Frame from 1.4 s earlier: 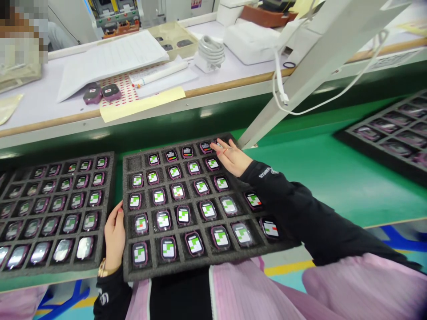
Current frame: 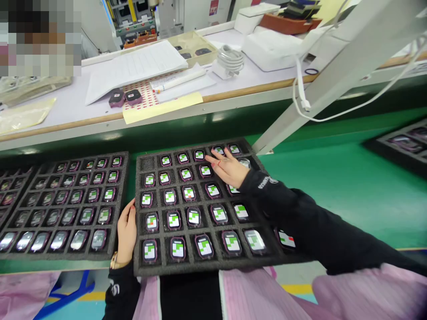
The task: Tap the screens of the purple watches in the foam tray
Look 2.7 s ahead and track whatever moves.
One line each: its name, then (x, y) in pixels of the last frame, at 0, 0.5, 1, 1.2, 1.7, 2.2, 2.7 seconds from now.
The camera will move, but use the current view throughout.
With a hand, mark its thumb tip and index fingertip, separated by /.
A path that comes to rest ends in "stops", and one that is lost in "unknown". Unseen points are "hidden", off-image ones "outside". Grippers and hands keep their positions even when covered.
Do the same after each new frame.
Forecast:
black foam tray of watches: (210, 206) (212, 205) (202, 185) stops
purple smartwatch with green and white screen: (150, 252) (150, 252) (150, 252) (150, 252) (147, 225) (147, 224) (192, 212)
purple smartwatch with red-marked screen: (287, 239) (287, 239) (287, 239) (287, 239) (283, 228) (276, 220) (227, 223)
left hand: (133, 206)/(136, 199) (133, 239)/(132, 231) (137, 211)/(132, 202) (146, 217)/(143, 211) (158, 231)/(146, 211) (153, 234)/(148, 214) (193, 211)/(191, 201)
right hand: (212, 165)/(202, 160) (303, 206)/(291, 209) (291, 190)/(272, 193) (278, 203)/(268, 207) (275, 209)/(267, 212) (268, 197)/(259, 202) (215, 205)/(206, 202)

